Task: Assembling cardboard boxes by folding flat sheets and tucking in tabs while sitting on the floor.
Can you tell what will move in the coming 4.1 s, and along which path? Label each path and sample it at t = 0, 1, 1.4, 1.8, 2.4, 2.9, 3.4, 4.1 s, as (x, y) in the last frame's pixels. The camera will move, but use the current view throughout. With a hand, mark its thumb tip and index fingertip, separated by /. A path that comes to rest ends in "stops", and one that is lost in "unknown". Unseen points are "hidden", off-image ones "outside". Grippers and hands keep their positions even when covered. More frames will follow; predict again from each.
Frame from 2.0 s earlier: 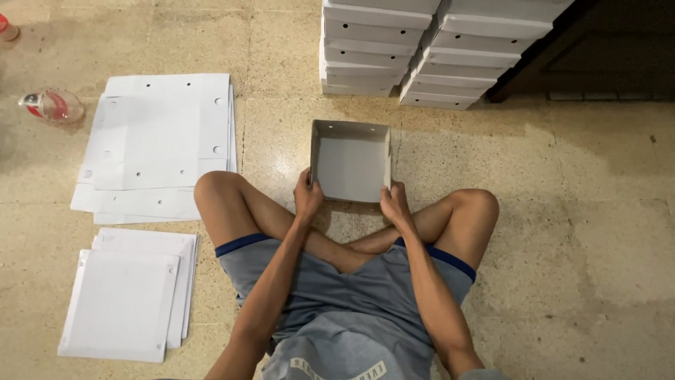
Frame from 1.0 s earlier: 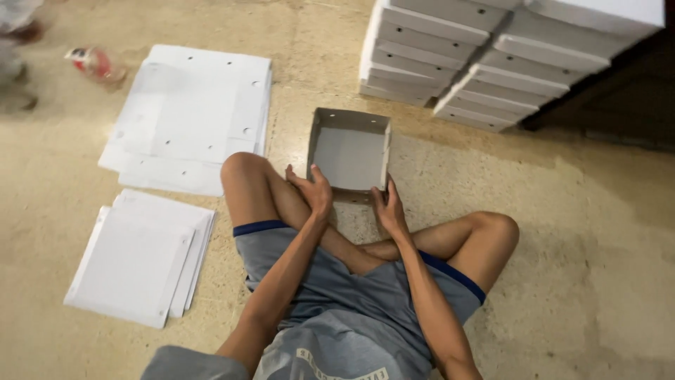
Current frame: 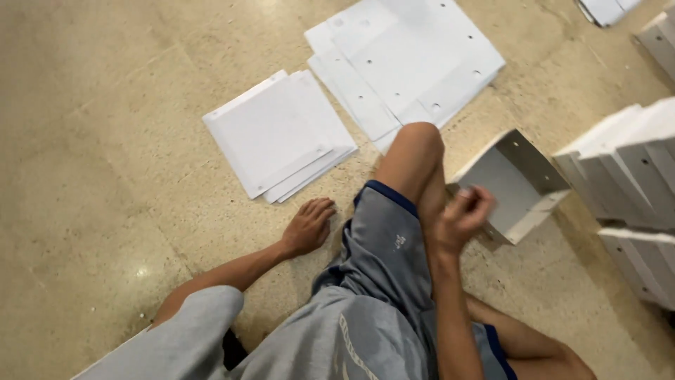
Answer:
deep open cardboard box: (513, 186) (513, 186) (513, 186) (513, 186) (513, 186) (513, 186) (513, 186) (479, 180)
white and gray cardboard lid sheet: (267, 134) (267, 134) (267, 134) (267, 135) (233, 125) (320, 156) (527, 253) (597, 282)
left hand: (327, 222)/(335, 211) (328, 228)/(334, 213) (328, 228)/(335, 213) (328, 228)/(335, 212) (328, 224)/(333, 211) (332, 227)/(337, 215) (332, 209)/(343, 200) (445, 160)/(451, 149)
right hand: (467, 190)/(470, 188) (306, 155)/(336, 142) (308, 154)/(330, 138) (319, 142)/(325, 141) (304, 131)/(301, 128) (379, 164)/(392, 164) (567, 329)/(569, 325) (549, 286)/(552, 288)

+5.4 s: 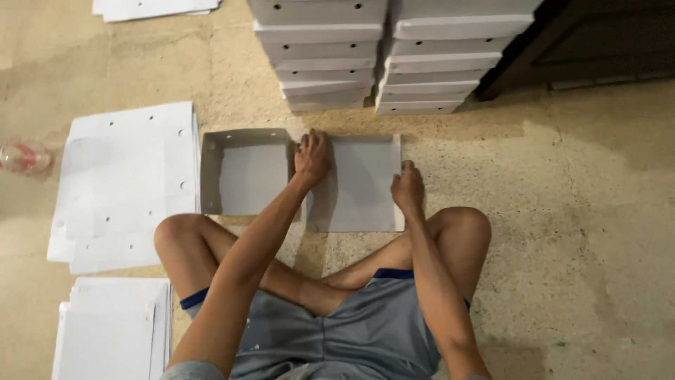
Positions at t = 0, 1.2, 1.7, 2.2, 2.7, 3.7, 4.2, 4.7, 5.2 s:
white and gray cardboard lid sheet: (355, 184) (351, 188) (350, 190) (349, 191) (350, 189) (321, 194) (318, 188) stops
left hand: (325, 163)/(321, 133) (322, 136)/(322, 132) (317, 135)/(320, 136) (319, 141)/(328, 140) (357, 127)/(361, 126) (359, 233)/(358, 231) (354, 227)/(354, 223) stops
right hand: (396, 177)/(403, 168) (404, 157)/(405, 156) (407, 158)/(404, 158) (393, 166)/(396, 165) (400, 189)/(399, 187) (369, 223)/(371, 221) (361, 220)/(361, 221) (357, 218)/(357, 220) (355, 218)/(356, 222)

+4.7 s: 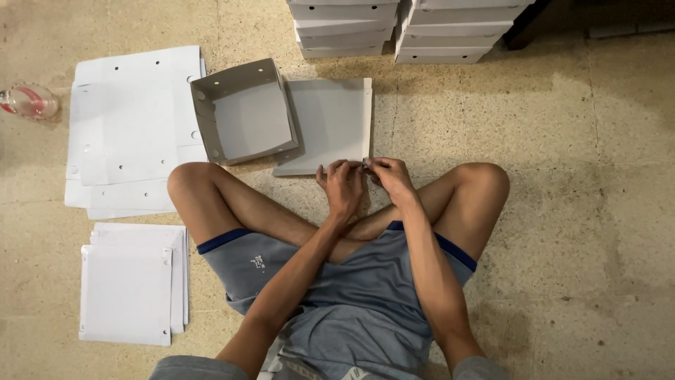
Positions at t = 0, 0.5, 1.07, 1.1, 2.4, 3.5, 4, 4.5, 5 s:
white and gray cardboard lid sheet: (326, 127) (326, 127) (326, 127) (326, 127) (346, 135) (344, 137) (342, 139) stops
left hand: (358, 169)/(360, 165) (359, 170)/(360, 167) (360, 171)/(362, 169) (360, 171)/(362, 169) (340, 177)/(343, 167) (353, 183)/(351, 172) (366, 134)/(365, 125) (393, 99)/(389, 99) (383, 115)/(386, 110)
right hand: (365, 162)/(366, 164) (364, 161)/(364, 166) (362, 161)/(363, 167) (362, 161)/(363, 167) (383, 174)/(389, 180) (378, 179)/(388, 179) (393, 146)/(405, 152) (395, 113)/(394, 116) (394, 112)/(390, 116)

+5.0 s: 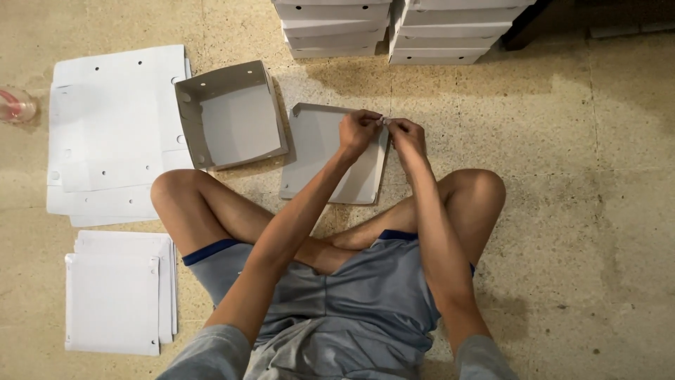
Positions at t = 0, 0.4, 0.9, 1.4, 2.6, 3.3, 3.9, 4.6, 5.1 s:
white and gray cardboard lid sheet: (333, 154) (333, 156) (333, 158) (337, 157) (361, 143) (354, 148) (352, 149) (350, 155) (348, 163)
left hand: (378, 124)/(381, 119) (381, 129)/(381, 123) (382, 133)/(383, 128) (398, 139)/(399, 135) (399, 188)/(398, 187) (336, 122)/(329, 104) (325, 91)/(325, 90) (327, 112)/(324, 102) (317, 113)/(325, 117)
right hand: (389, 124)/(385, 127) (387, 125)/(384, 129) (386, 127)/(384, 129) (395, 123)/(392, 148) (401, 138)/(409, 138) (407, 128)/(405, 126) (405, 128)/(400, 125) (402, 127)/(398, 127) (394, 126)/(388, 126)

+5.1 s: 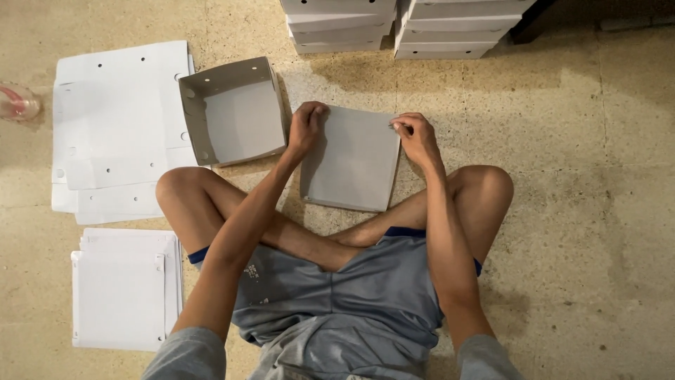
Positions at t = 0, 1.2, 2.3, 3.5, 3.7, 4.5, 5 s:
white and gray cardboard lid sheet: (351, 158) (369, 151) (328, 128) stops
left hand: (319, 107)/(328, 112) (363, 96)/(364, 92) (366, 169)/(366, 170) (358, 168)/(361, 163) (357, 169)/(361, 166) (357, 172)/(362, 165) (361, 175)/(364, 168)
right hand: (398, 121)/(392, 120) (424, 135)/(422, 134) (368, 156)/(371, 166) (365, 160)/(365, 164) (366, 160)/(366, 165) (363, 163)/(365, 170) (366, 166)/(365, 177)

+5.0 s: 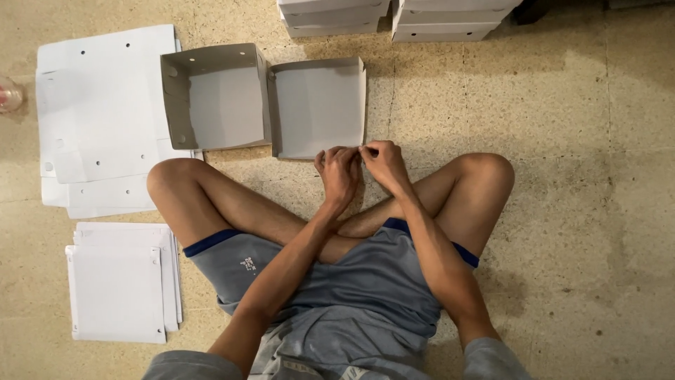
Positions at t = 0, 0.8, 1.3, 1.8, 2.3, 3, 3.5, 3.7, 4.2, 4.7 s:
white and gray cardboard lid sheet: (319, 108) (328, 121) (331, 123) (331, 128) (332, 133) (339, 132) (340, 136) (340, 136) (339, 138) (333, 138)
left hand: (357, 159)/(361, 151) (311, 155)/(308, 141) (292, 169)/(286, 174) (292, 171)/(288, 176) (296, 151)/(285, 161) (290, 95)/(290, 99) (295, 103)/(291, 104) (297, 103)/(288, 98) (378, 92)/(370, 101) (374, 100)/(374, 102)
right hand: (362, 149)/(362, 160) (365, 165)/(375, 170) (373, 166)/(383, 167) (370, 168)/(383, 167) (378, 145)/(393, 162) (381, 110)/(385, 114) (384, 110)/(385, 114) (385, 111)/(386, 114) (391, 107)/(384, 112) (391, 106)/(383, 110)

